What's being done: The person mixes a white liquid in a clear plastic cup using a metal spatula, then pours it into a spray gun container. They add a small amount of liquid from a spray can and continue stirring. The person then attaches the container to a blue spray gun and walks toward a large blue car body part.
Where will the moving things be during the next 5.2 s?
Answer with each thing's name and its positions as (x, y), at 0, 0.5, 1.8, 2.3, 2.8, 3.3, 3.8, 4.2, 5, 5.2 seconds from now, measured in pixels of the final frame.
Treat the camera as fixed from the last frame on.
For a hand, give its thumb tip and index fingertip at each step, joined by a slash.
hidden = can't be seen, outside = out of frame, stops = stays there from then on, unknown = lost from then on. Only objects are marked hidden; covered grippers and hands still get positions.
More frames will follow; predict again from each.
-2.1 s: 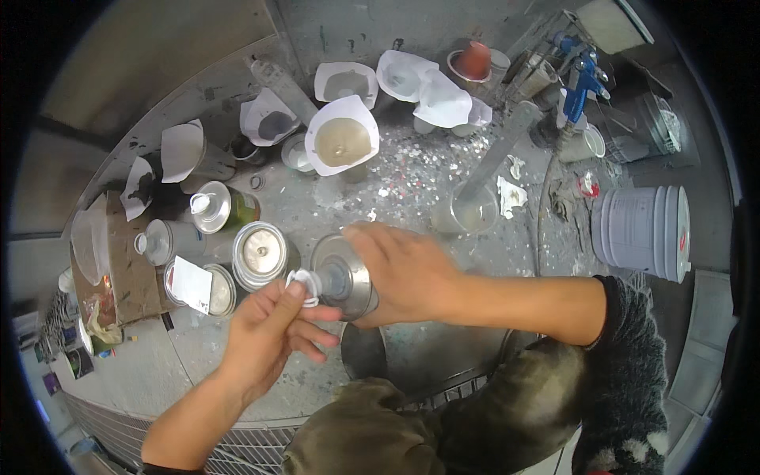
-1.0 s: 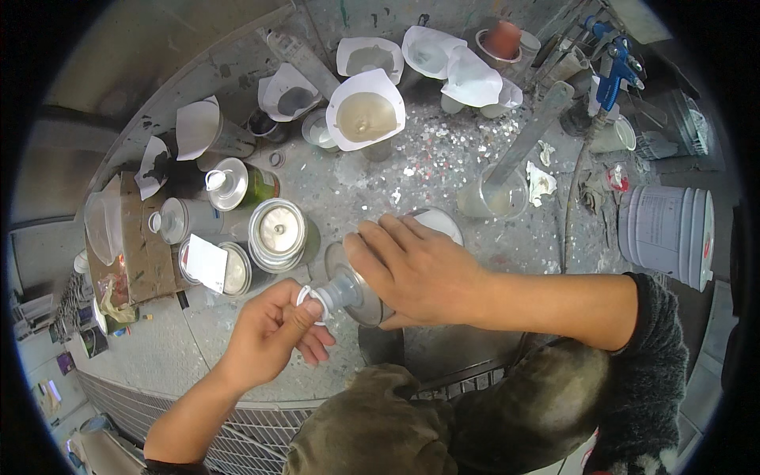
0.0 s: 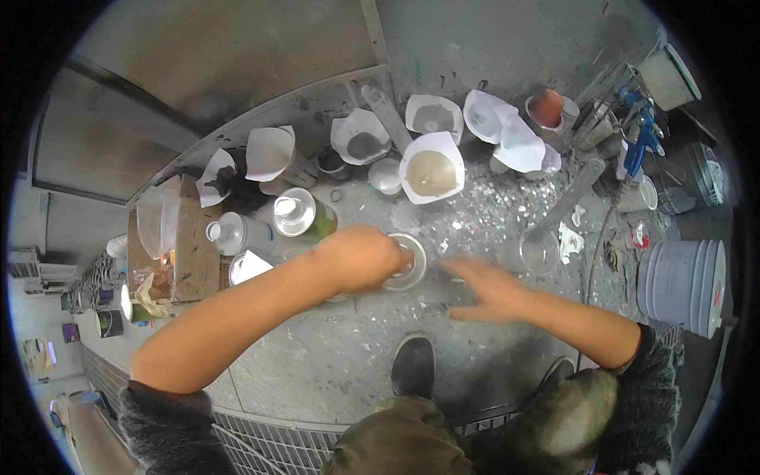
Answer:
silver metal can with white cap: (404, 261) (390, 235) stops
white paper cone strainer: hidden hidden (171, 244) (159, 227) (564, 283) (671, 348) (685, 352) (697, 324) (684, 325) hidden
left hand: (392, 272)/(386, 263) (379, 230)/(381, 225) (175, 238)/(178, 245) (157, 218)/(156, 225) (516, 309)/(529, 309) (631, 320)/(660, 328) (669, 323)/(692, 336) (688, 347)/(688, 333) (677, 313)/(690, 285) (651, 357)/(641, 333)
right hand: (452, 316)/(440, 262) (450, 328)/(432, 295) (609, 362)/(597, 340) (633, 369)/(621, 344) (612, 346)/(604, 313) (687, 354)/(691, 352) (697, 354)/(703, 349) (698, 337)/(704, 332) (688, 345)/(685, 345) unknown

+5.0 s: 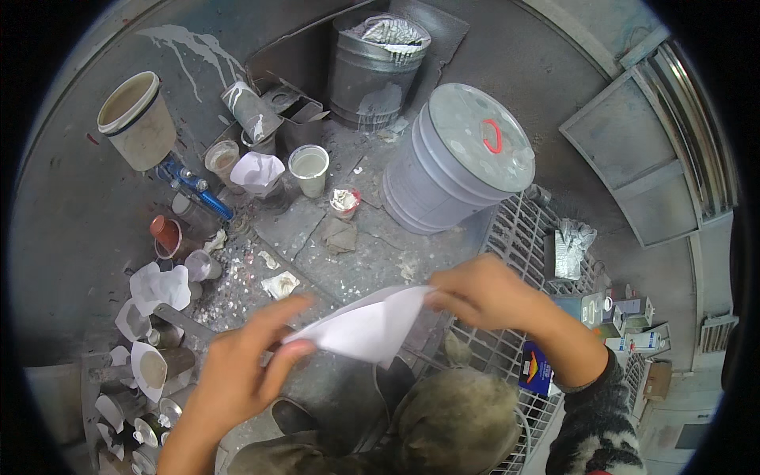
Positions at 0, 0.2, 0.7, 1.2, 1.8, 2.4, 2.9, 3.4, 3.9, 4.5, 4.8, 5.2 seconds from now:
white paper cone strainer: (366, 325) (660, 159) (541, 207) (446, 101) hidden (113, 92) stops
clear plastic mixing cup: (237, 359) (237, 359) (237, 359) (237, 359) (237, 359) (237, 359) (236, 361) (237, 363) (223, 362) (214, 361) (211, 360) (195, 356)
long flat metal spatula: (184, 323) (184, 323) (184, 323) (184, 323) (184, 323) (184, 323) (200, 344) (217, 373) (197, 368) (182, 367) (167, 367) (161, 351)
left hand: (305, 355)/(299, 307) (265, 452)/(283, 406) outside/(175, 461) outside outside (236, 454)/(232, 456) (263, 379)/(230, 340) (267, 377)/(233, 341) (259, 378)/(218, 337) (257, 381)/(211, 331) (254, 379)/(209, 329) (244, 378)/(193, 322)
right hand: (446, 290)/(449, 287) (593, 198)/(564, 209) (480, 247)/(482, 256) (519, 291)/(517, 289) unknown

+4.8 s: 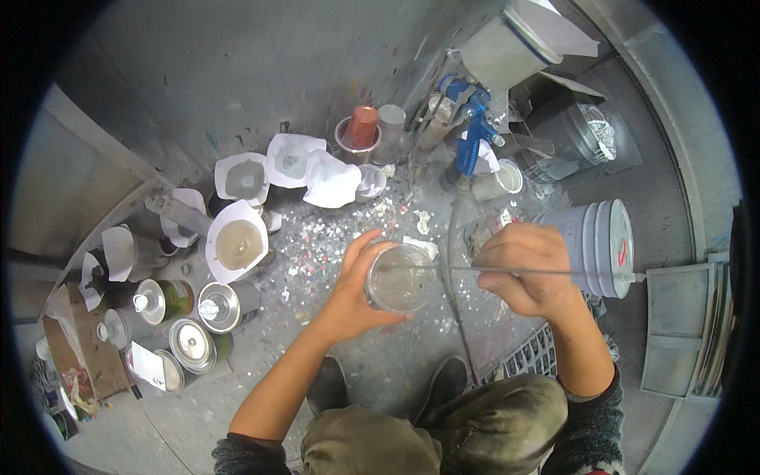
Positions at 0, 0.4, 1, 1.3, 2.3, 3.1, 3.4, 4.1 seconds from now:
clear plastic mixing cup: (400, 278) (419, 267) (426, 271) (430, 273) (550, 175) outside outside (535, 19)
long flat metal spatula: (511, 271) (548, 257) (545, 264) (559, 260) (695, 121) hidden hidden hidden
left hand: (406, 319)/(395, 245) (419, 314)/(409, 230) unknown
right hand: (465, 282)/(473, 267) (492, 271)/(500, 260) (502, 284)/(509, 270) (523, 275)/(531, 265) (655, 142)/(640, 157) unknown

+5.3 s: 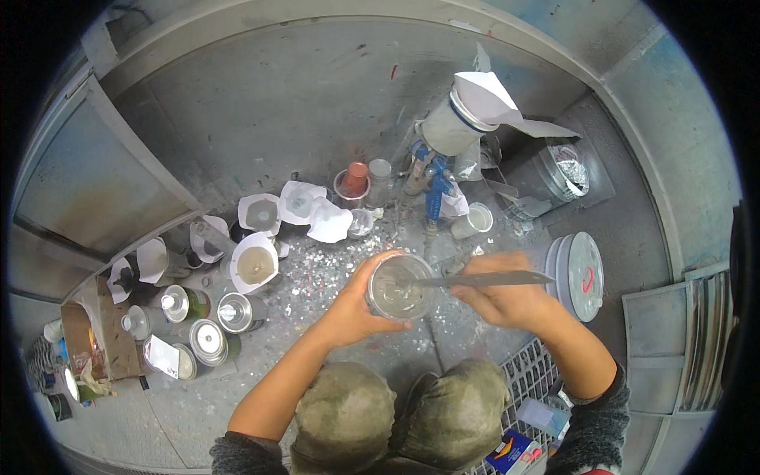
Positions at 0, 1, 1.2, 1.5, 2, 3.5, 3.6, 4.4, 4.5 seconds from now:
clear plastic mixing cup: (400, 287) (410, 298) (410, 299) (409, 299) (407, 303) (407, 299) (408, 300) (411, 297) (409, 279)
long flat metal spatula: (477, 280) (487, 293) (491, 289) (498, 291) (488, 287) (478, 293) (489, 288) (534, 282) (566, 269)
left hand: (409, 328)/(399, 255) (412, 340)/(408, 266) (413, 339)/(409, 267) (413, 339)/(409, 269) (410, 340)/(406, 270) (412, 339)/(405, 267) (412, 340)/(406, 268) (412, 338)/(410, 258) (416, 324)/(402, 242)
right hand: (460, 292)/(470, 285) (469, 312)/(477, 302) (471, 307)/(479, 299) (468, 305)/(473, 296) (467, 306)/(471, 299) (459, 313)/(466, 305) (465, 312)/(471, 303) (565, 285)/(549, 292) (649, 291)/(623, 285)

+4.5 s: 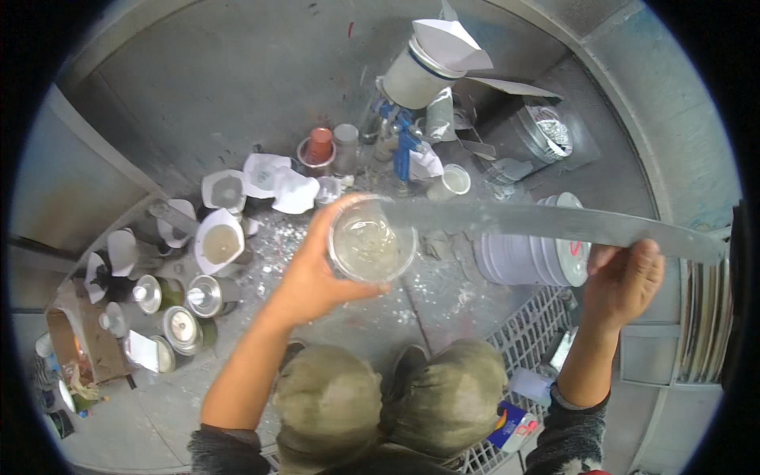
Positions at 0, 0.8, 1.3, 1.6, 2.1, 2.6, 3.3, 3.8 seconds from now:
clear plastic mixing cup: (372, 241) (374, 206) (373, 195) (380, 153) (401, 14) (382, 16) (372, 19) (374, 16)
long flat metal spatula: (552, 222) (614, 148) (612, 120) (604, 117) (632, 21) (599, 52) (551, 64) (561, 64)
left hand: (383, 292)/(363, 200) (388, 241)/(369, 176) (389, 232)/(367, 165) (402, 192)/(379, 118) (442, 19)/outside (429, 24)/outside (421, 36)/(405, 7) (415, 33)/(408, 3)

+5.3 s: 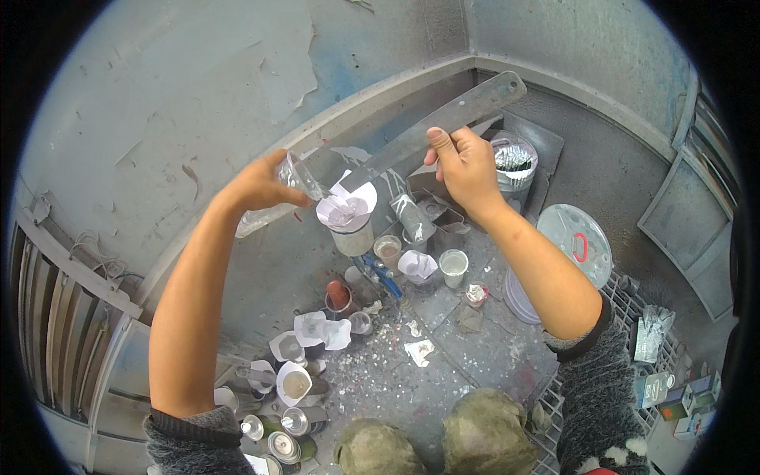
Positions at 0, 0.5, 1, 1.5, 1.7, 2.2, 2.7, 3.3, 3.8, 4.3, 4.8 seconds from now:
clear plastic mixing cup: (277, 196) (276, 185) (278, 175) (306, 159) (303, 155) (311, 141) (306, 144) (303, 148) (304, 159) (284, 179) (340, 322)
long flat metal spatula: (430, 131) (434, 131) (436, 138) (447, 153) (447, 153) (450, 152) (453, 151) (451, 162) (453, 163) (456, 142) (307, 281)
left hand: (302, 202)/(291, 161) (301, 204)/(292, 150) (303, 207)/(316, 149) (319, 193)/(359, 151) (318, 192)/(357, 147) (320, 179)/(365, 141) (319, 182)/(360, 138) (323, 172)/(359, 138) (325, 170)/(358, 145) (323, 190)/(317, 137) (362, 341)/(318, 310)
right hand: (428, 129)/(434, 155) (431, 131)/(438, 156) (434, 137)/(439, 165) (438, 157)/(437, 180) (440, 155)/(435, 173) (444, 153)/(436, 169) (451, 152)/(440, 162) (450, 161)/(441, 171) (453, 163)/(443, 177) (451, 139)/(446, 161) (316, 299)/(322, 285)

